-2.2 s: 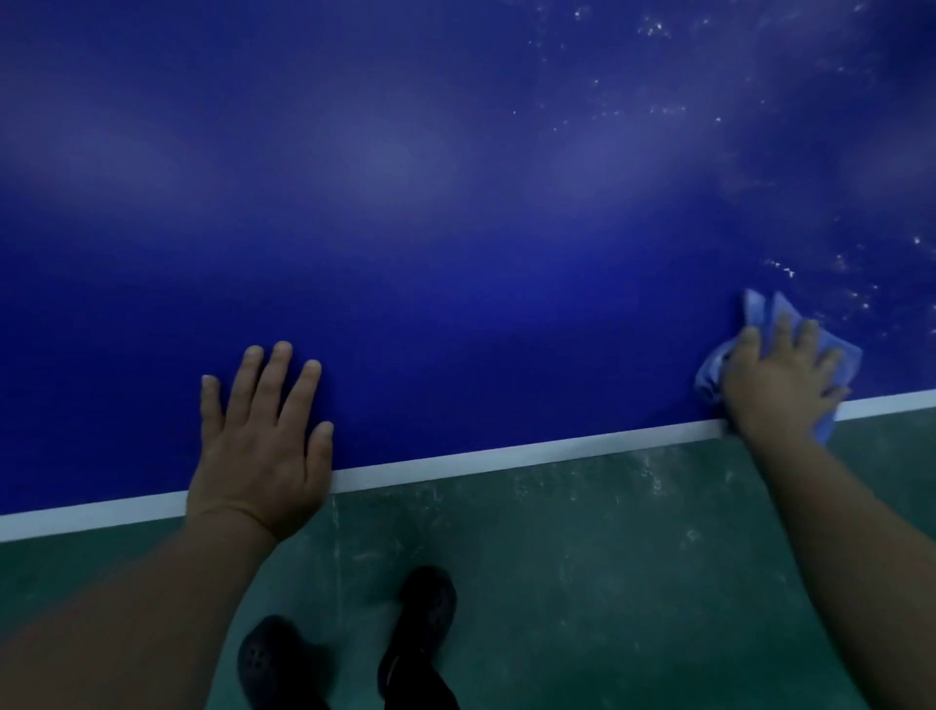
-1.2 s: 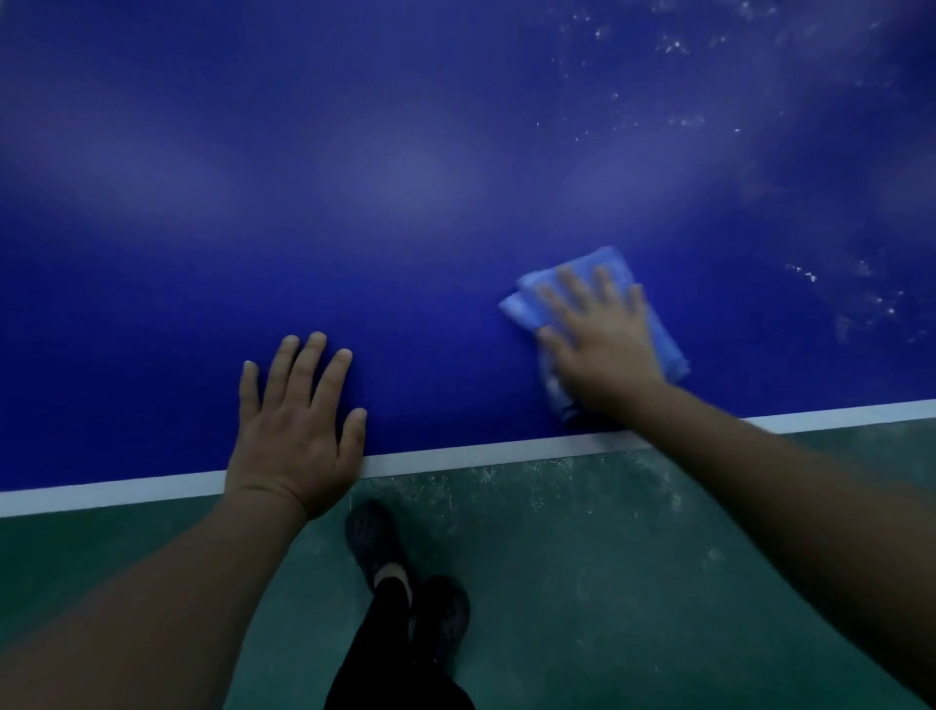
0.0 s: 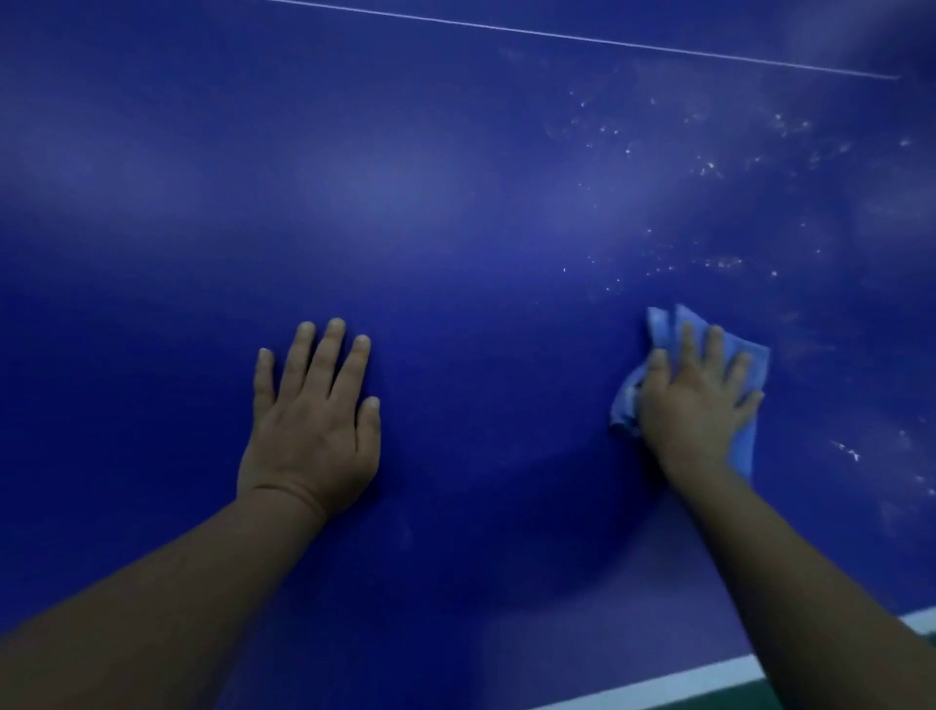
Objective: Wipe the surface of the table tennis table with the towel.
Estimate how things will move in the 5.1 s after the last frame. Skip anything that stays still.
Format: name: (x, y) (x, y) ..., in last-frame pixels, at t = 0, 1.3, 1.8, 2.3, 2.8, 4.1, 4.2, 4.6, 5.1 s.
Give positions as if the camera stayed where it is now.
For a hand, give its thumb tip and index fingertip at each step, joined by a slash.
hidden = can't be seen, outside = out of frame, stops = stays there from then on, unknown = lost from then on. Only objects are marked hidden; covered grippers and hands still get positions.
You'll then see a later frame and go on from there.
light blue towel: (695, 384) (589, 353) (669, 273) (736, 252) (712, 257) (690, 84) (602, 76) (683, 85) (628, 105)
left hand: (370, 397)/(355, 337) (271, 609)/(242, 545) (400, 484)/(368, 429) (397, 482)/(366, 431) (429, 334)/(392, 296) (415, 320)/(387, 284) (415, 318)/(386, 283) (418, 317)/(387, 281) (420, 311)/(388, 277)
right hand: (660, 354)/(690, 322) (543, 368)/(518, 319) (633, 255)/(643, 219) (709, 226)/(732, 206) (673, 241)/(682, 210) (666, 59)/(685, 43) (566, 66)/(568, 32) (662, 57)/(680, 43) (588, 101)/(584, 69)

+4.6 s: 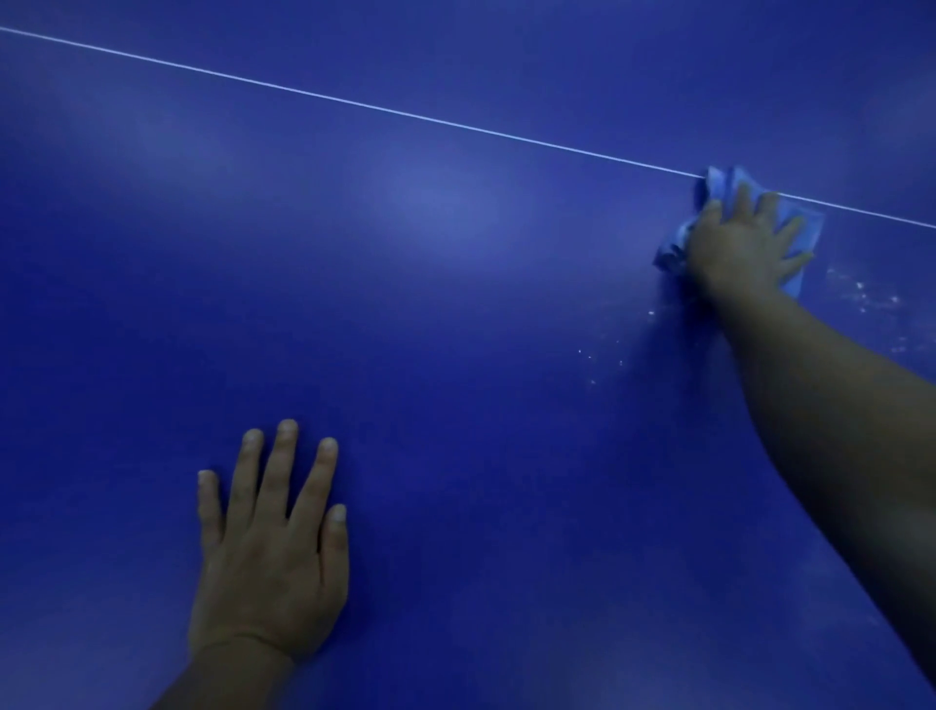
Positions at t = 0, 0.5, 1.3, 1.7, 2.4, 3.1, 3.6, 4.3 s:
light blue towel: (743, 234) (665, 256) (622, 425) (604, 446) (718, 439) (740, 569) outside outside
left hand: (334, 508)/(317, 444) (336, 505)/(318, 441) (336, 505)/(315, 441) (336, 507)/(318, 443) (340, 509)/(318, 437) outside outside outside
right hand: (720, 201)/(748, 183) (615, 245)/(619, 202) (587, 461)/(550, 418) (558, 479)/(529, 431) (660, 444)/(640, 388) (674, 545)/(691, 486) (677, 685)/(720, 632) outside

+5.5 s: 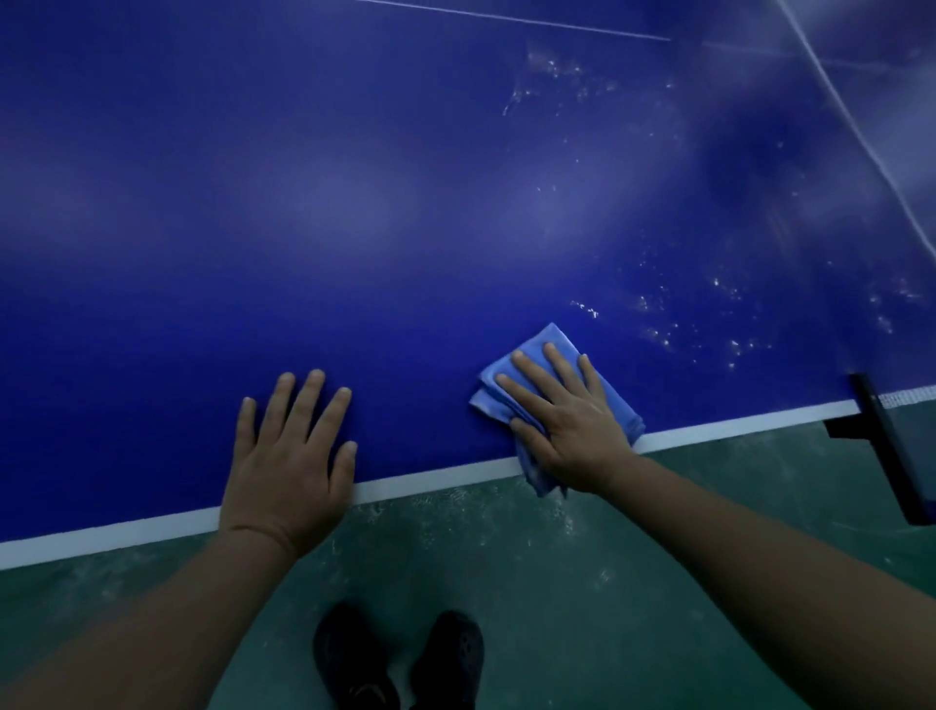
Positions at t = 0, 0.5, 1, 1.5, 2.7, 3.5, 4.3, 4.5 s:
light blue towel: (556, 405) (553, 284) (508, 139) (476, 54) (604, 216) (708, 411) (758, 401) (654, 379)
left hand: (349, 442)/(336, 390) (419, 271)/(399, 243) (437, 158)/(412, 133) (436, 161)/(412, 150) (460, 175)/(450, 163) (529, 311)/(526, 292) stops
right hand: (515, 418)/(501, 374) (520, 303)/(498, 271) (481, 150)/(459, 126) (445, 38)/(444, 21) (582, 193)/(603, 176) (697, 396)/(720, 383) (757, 425)/(774, 395) (644, 387)/(638, 354)

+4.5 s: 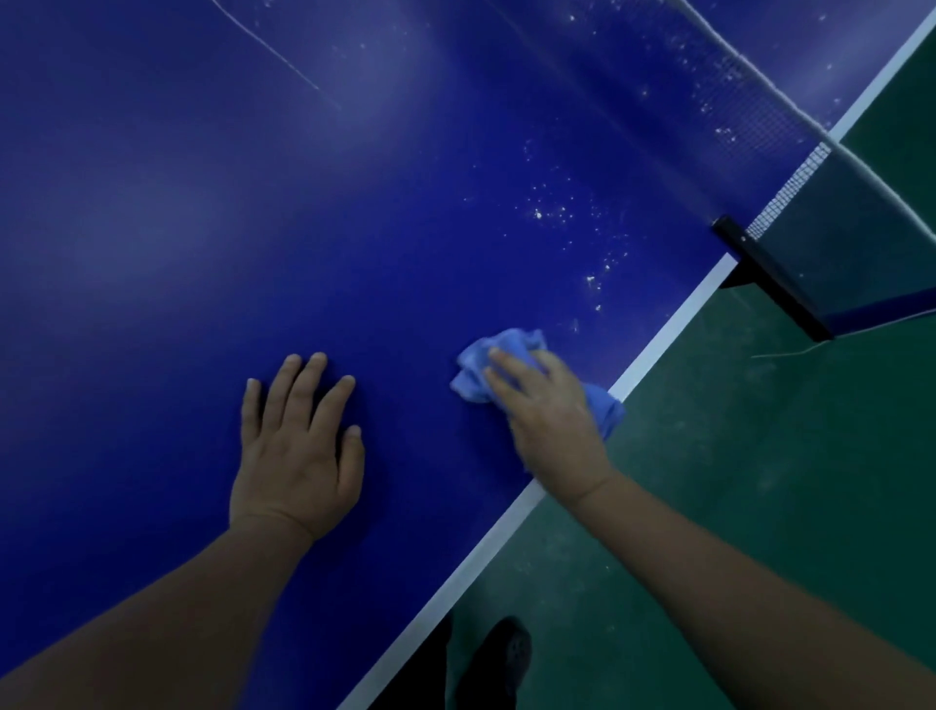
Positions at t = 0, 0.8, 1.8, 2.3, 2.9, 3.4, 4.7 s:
light blue towel: (529, 389) (585, 316) (319, 116) (263, 48) outside outside (566, 233)
left hand: (351, 427)/(340, 383) (348, 428)/(339, 384) (218, 194)/(182, 167) (200, 159)/(162, 152) (200, 168)/(164, 158) (199, 169)/(162, 162) (386, 261)/(369, 230)
right hand: (525, 400)/(499, 372) (567, 304)/(555, 285) (304, 149)/(277, 144) (263, 79)/(238, 84) outside (209, 2)/outside (537, 215)/(547, 182)

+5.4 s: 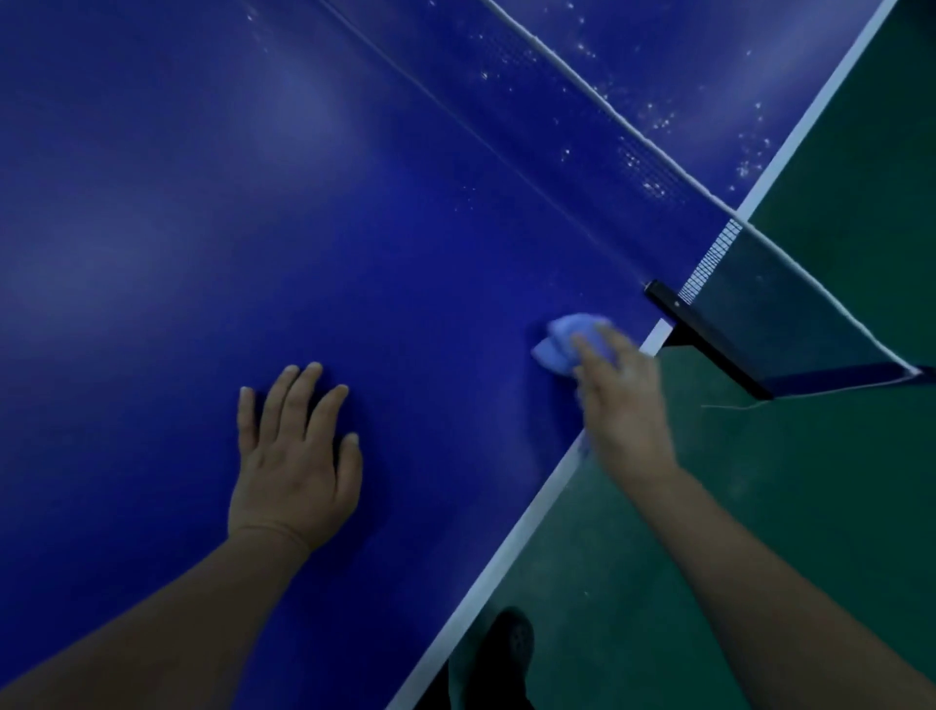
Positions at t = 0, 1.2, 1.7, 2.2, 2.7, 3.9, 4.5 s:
light blue towel: (579, 356) (510, 391) (565, 337) (504, 203) (471, 174) (288, 32) outside
left hand: (348, 435)/(335, 394) (347, 431)/(337, 394) (346, 432)/(335, 391) (345, 425)/(330, 391) (246, 226)/(200, 201) (248, 235)/(212, 222) (248, 236)/(213, 220)
right hand: (592, 379)/(583, 341) (491, 423)/(481, 378) (542, 350)/(553, 306) (462, 207)/(482, 165) (439, 189)/(447, 153) (248, 42)/outside outside

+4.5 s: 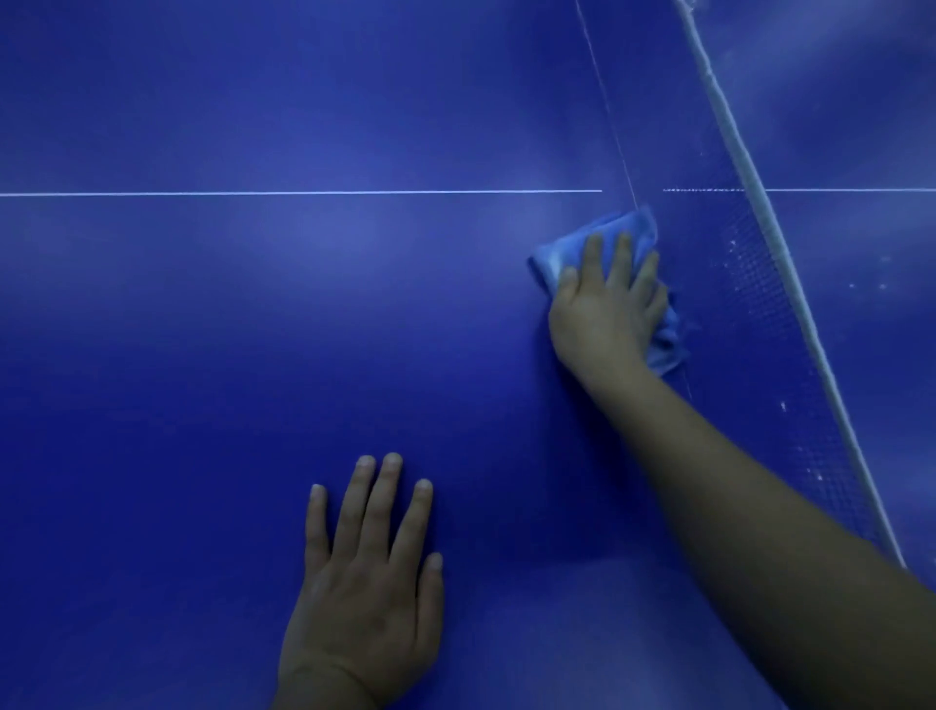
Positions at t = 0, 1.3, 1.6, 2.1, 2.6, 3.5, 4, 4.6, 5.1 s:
light blue towel: (611, 285) outside outside outside outside outside outside outside outside
left hand: (430, 559)/(413, 488) outside outside outside outside outside outside outside outside
right hand: (579, 275)/(606, 243) outside outside outside outside outside outside outside outside

